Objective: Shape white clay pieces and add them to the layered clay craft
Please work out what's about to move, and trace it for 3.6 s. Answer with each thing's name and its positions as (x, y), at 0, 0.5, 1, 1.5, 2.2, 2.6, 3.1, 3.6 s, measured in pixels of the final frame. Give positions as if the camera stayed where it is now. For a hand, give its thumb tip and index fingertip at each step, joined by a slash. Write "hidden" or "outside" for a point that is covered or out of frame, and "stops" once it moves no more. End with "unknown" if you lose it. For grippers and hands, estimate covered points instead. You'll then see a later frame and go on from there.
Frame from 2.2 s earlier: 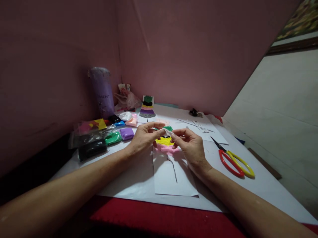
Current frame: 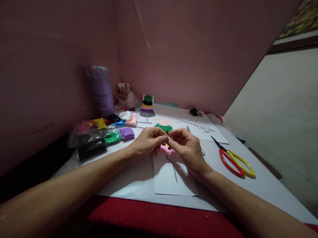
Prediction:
small piece of white clay: (169, 139) (168, 138) (165, 134) (167, 133) (169, 136) (168, 137) (162, 133) (165, 133)
left hand: (172, 137)/(168, 140) (173, 138)/(167, 140) (159, 127)/(157, 130) (166, 127)/(163, 129) (171, 134)/(164, 138) (171, 132)/(163, 137) (158, 123)/(153, 129) (166, 126)/(162, 129)

